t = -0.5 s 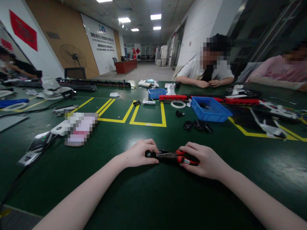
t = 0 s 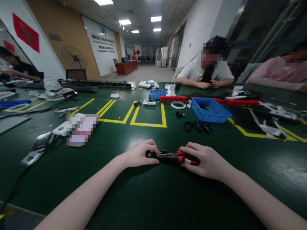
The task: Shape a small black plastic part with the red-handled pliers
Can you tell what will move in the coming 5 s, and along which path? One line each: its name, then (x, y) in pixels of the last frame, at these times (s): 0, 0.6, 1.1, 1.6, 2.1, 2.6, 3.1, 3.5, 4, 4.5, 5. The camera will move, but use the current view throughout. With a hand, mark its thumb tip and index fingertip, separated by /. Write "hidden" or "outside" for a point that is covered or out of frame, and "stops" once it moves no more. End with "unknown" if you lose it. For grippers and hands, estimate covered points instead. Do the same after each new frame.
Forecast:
left hand: (159, 163)/(158, 157) (159, 163)/(159, 157) (159, 161)/(159, 157) (157, 160)/(158, 155) (156, 158)/(159, 155) (156, 157)/(159, 155) (158, 158)/(160, 156) (157, 154)/(159, 156) stops
right hand: (184, 162)/(178, 151) (185, 163)/(180, 151) (188, 157)/(183, 144) (186, 157)/(183, 143) (186, 158)/(183, 144) (185, 158)/(182, 144) (184, 160)/(180, 146) stops

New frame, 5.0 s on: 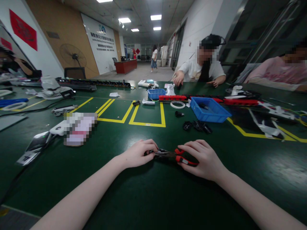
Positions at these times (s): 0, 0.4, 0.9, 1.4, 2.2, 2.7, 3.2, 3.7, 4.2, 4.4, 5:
left hand: (155, 154)/(157, 156) (156, 154)/(157, 156) (154, 156)/(157, 156) (155, 161)/(157, 156) (157, 160)/(158, 155) (157, 160)/(158, 155) (157, 159)/(158, 155) (157, 158)/(158, 154) (155, 155)/(158, 154) stops
right hand: (182, 160)/(178, 147) (182, 159)/(180, 147) (184, 157)/(181, 144) (182, 159)/(179, 146) (182, 160)/(179, 149) (184, 159)/(179, 149) (183, 160)/(179, 149) (181, 161)/(177, 151) (180, 159)/(177, 145) (181, 158)/(178, 145) (184, 155)/(182, 141)

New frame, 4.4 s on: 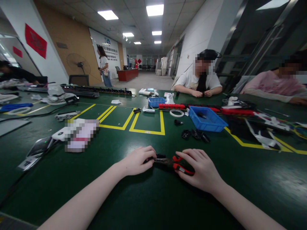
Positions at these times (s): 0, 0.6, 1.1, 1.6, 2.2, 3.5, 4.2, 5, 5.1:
red-handled pliers: (175, 164) (177, 161) (177, 161) (176, 162) (176, 162) (176, 162) (176, 163) (180, 153) (179, 153)
left hand: (154, 161)/(157, 162) (153, 161)/(156, 162) (155, 161)/(157, 162) (155, 160)/(156, 162) (155, 166)/(157, 162) stops
right hand: (180, 167)/(176, 153) (182, 164)/(180, 150) (181, 165)/(178, 150) (180, 166)/(178, 151) (180, 166)/(177, 151) (180, 166)/(177, 151) (180, 166)/(177, 152) (181, 158)/(182, 147) (180, 158)/(181, 148)

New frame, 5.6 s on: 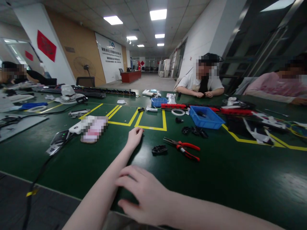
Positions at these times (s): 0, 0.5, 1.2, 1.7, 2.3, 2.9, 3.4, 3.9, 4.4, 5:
red-handled pliers: (180, 146) (180, 146) (180, 146) (178, 144) (177, 151) (176, 151) (176, 152) (175, 153) (176, 152) (178, 153)
left hand: (142, 129)/(144, 132) (141, 128)/(143, 131) (160, 152)/(161, 152) (160, 149)/(160, 151) (159, 154)/(159, 152) (160, 155)/(159, 151) (160, 156)/(159, 152) stops
right hand: (122, 207)/(114, 188) outside/(100, 226) (183, 152)/(184, 142) (177, 148)/(180, 142) (176, 154)/(177, 145) (176, 155)/(176, 145) (175, 156)/(176, 148) (176, 157)/(176, 148) (176, 156)/(176, 145) (178, 157)/(177, 148)

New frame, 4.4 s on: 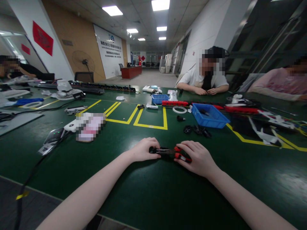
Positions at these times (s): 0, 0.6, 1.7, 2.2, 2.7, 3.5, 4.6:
left hand: (160, 157)/(159, 153) (161, 159)/(161, 153) (161, 159)/(161, 154) (163, 163)/(163, 158) (160, 159)/(163, 158) (162, 161)/(166, 155) (165, 163)/(163, 157)
right hand: (177, 158)/(177, 146) (179, 158)/(178, 148) (177, 159)/(177, 150) (178, 162)/(178, 152) (179, 161)/(178, 152) (182, 160)/(181, 150) (180, 161)/(178, 150)

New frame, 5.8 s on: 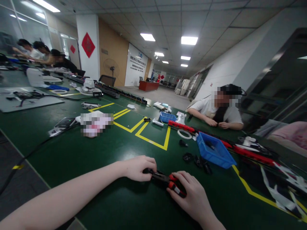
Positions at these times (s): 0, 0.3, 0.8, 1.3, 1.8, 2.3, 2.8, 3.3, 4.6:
red-handled pliers: (170, 182) (170, 182) (170, 182) (171, 182) (175, 180) (172, 182) (172, 182) (172, 181) (176, 181)
right hand: (171, 187)/(171, 176) (171, 187)/(171, 175) (170, 187)/(170, 175) (170, 187)/(171, 175) (175, 184)/(177, 171) (173, 185)/(174, 172) (173, 186)/(173, 173) (173, 187)/(173, 173) (176, 184)/(177, 174)

